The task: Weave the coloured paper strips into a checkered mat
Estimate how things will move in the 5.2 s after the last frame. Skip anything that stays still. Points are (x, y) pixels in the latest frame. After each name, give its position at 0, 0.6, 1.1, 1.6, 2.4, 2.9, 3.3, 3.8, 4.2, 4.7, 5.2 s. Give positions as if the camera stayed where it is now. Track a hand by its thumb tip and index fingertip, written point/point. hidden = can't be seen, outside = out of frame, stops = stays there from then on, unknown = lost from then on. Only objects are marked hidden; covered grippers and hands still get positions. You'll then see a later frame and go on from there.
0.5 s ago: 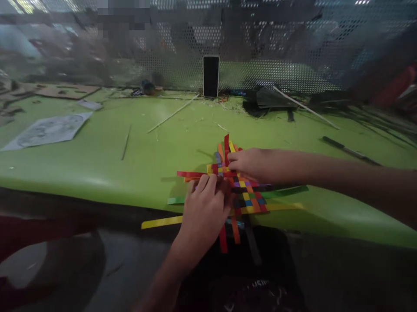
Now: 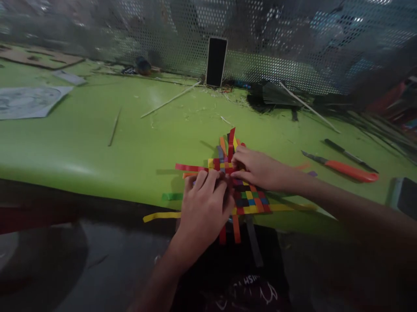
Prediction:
left hand: (228, 188)/(228, 185) (230, 187)/(227, 186) (229, 186)/(227, 185) (228, 187)/(227, 187) (227, 186)/(226, 184) (227, 185)/(226, 185) (229, 186)/(229, 177) (229, 187)/(230, 176) (229, 187)/(231, 176) (221, 178)/(228, 168) (226, 171)/(231, 169)
right hand: (232, 173)/(236, 171) (233, 168)/(227, 170) (236, 165)/(231, 170) (237, 170)/(236, 162) (234, 170)/(230, 165) (248, 164)/(246, 163) (259, 171)/(250, 171) (260, 176)/(244, 173) (263, 176)/(245, 174) (256, 174)/(244, 171) (253, 169)/(250, 172)

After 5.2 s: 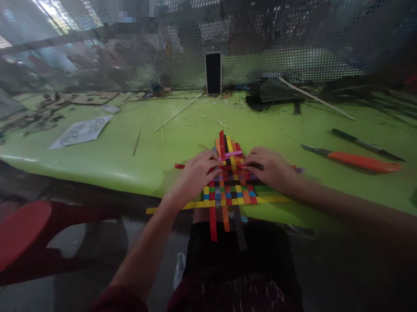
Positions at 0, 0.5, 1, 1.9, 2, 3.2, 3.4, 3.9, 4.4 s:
left hand: (220, 168)/(224, 166) (220, 169)/(222, 170) (218, 169)/(220, 171) (218, 168)/(219, 169) (217, 168)/(219, 169) (209, 171)/(213, 169) (207, 171)/(210, 171) (206, 172)/(210, 171) (206, 163)/(206, 164)
right hand: (243, 165)/(242, 168) (244, 167)/(245, 174) (245, 167)/(248, 174) (243, 167)/(241, 171) (243, 167)/(239, 170) (242, 170)/(239, 169) (242, 169)/(240, 169) (239, 174)/(241, 173) (228, 164)/(222, 162)

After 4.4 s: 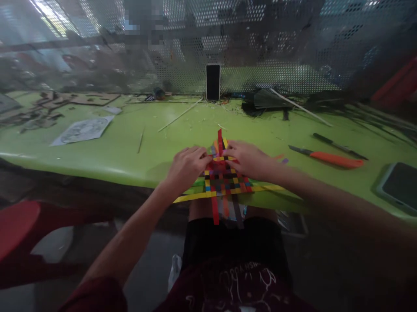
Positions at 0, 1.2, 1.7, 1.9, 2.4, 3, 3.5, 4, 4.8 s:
left hand: (208, 160)/(208, 161) (215, 164)/(213, 166) (214, 165)/(214, 166) (212, 165)/(212, 165) (208, 162)/(210, 162) stops
right hand: (227, 161)/(222, 160) (216, 154)/(222, 155) (217, 159)/(220, 159) (216, 157)/(220, 157) (217, 151)/(222, 153) (212, 157)/(213, 156) (214, 156)/(221, 156) (218, 159)/(221, 160) (217, 155)/(217, 159)

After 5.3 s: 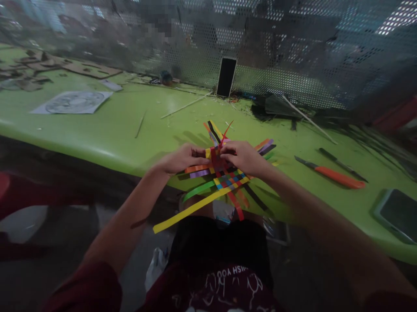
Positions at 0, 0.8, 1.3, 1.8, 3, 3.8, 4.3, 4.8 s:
left hand: (215, 164)/(216, 163) (214, 165)/(217, 159) (216, 159)/(211, 159) (217, 156)/(207, 160) (205, 178)/(212, 167) (204, 175)/(209, 166) stops
right hand: (222, 156)/(222, 160) (215, 158)/(217, 156) (219, 153)/(212, 151) (215, 155)/(214, 154) (210, 156)/(211, 159) (210, 157)/(214, 157) stops

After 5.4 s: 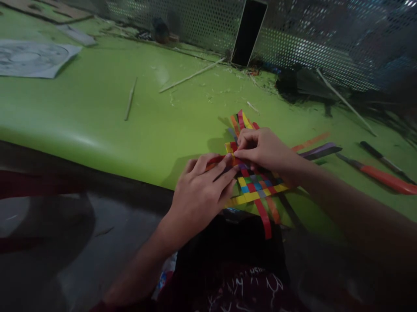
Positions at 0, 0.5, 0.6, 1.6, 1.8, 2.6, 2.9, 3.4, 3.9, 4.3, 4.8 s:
multicoloured woven paper strip mat: (255, 170) (253, 168) (252, 167) (253, 164) (260, 164) (279, 173) (275, 170) (277, 175) (276, 173) (278, 174) (263, 168)
left hand: (233, 179)/(240, 167) (232, 180)/(239, 167) (232, 180)/(240, 167) (223, 166)/(228, 154) (220, 183)/(230, 168) (269, 171)/(268, 166) (260, 166)/(257, 170) (261, 172)/(264, 168) (256, 199)/(260, 196) (267, 174)/(265, 174) (254, 149)/(254, 146)
right hand: (233, 154)/(244, 156) (256, 157)/(241, 153) (255, 157)/(239, 153) (257, 158)/(242, 158) (265, 152)/(248, 155) (296, 201)/(283, 211) (271, 196)/(267, 194) (265, 213)/(258, 200) (262, 213)/(252, 204) (262, 211)/(256, 204) (267, 213)/(271, 188)

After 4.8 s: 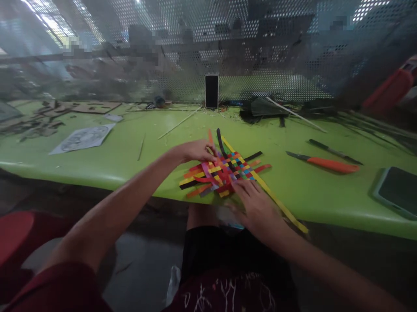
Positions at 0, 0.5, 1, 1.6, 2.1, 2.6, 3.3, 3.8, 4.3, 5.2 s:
left hand: (216, 161)/(218, 159) (206, 169)/(209, 161) (209, 173)/(208, 162) (208, 168)/(206, 163) (205, 170)/(203, 161) (205, 183)/(208, 180) (200, 185)/(208, 182) (202, 183)/(208, 187) (193, 177)/(200, 178) (195, 177)/(202, 179)
right hand: (226, 201)/(228, 184) (237, 195)/(238, 198) (239, 197)/(238, 201) (242, 194)/(234, 195) (241, 192)/(234, 193) (232, 185)/(229, 187) (227, 185)/(227, 190) (229, 188)/(225, 190) (231, 192)/(225, 191) (235, 183)/(229, 182)

